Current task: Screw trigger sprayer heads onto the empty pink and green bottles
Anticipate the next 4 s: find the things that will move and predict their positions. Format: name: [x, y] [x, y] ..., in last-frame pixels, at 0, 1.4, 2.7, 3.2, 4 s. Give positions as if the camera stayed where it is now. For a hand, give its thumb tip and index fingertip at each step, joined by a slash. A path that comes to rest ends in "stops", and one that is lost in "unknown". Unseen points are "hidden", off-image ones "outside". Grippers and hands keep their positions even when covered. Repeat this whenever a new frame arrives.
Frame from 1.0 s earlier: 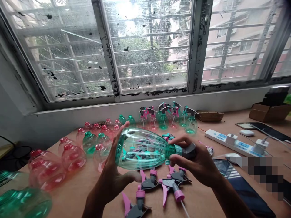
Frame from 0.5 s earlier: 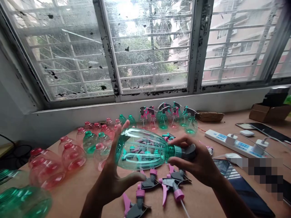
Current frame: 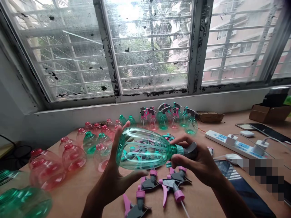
translucent green plastic bottle: [144, 149] [145, 147] [145, 146] [147, 146] [136, 162]
grey and teal trigger sprayer head: [188, 151] [187, 150] [189, 154] [190, 156] [179, 162]
left hand: [145, 169]/[119, 129] [140, 160]/[123, 129] [133, 159]/[126, 141] [131, 158]/[126, 146] [142, 193]/[122, 141]
right hand: [167, 158]/[170, 149] [167, 158]/[169, 149] [168, 158]/[173, 151] [175, 149]/[175, 156] [165, 151]/[167, 158]

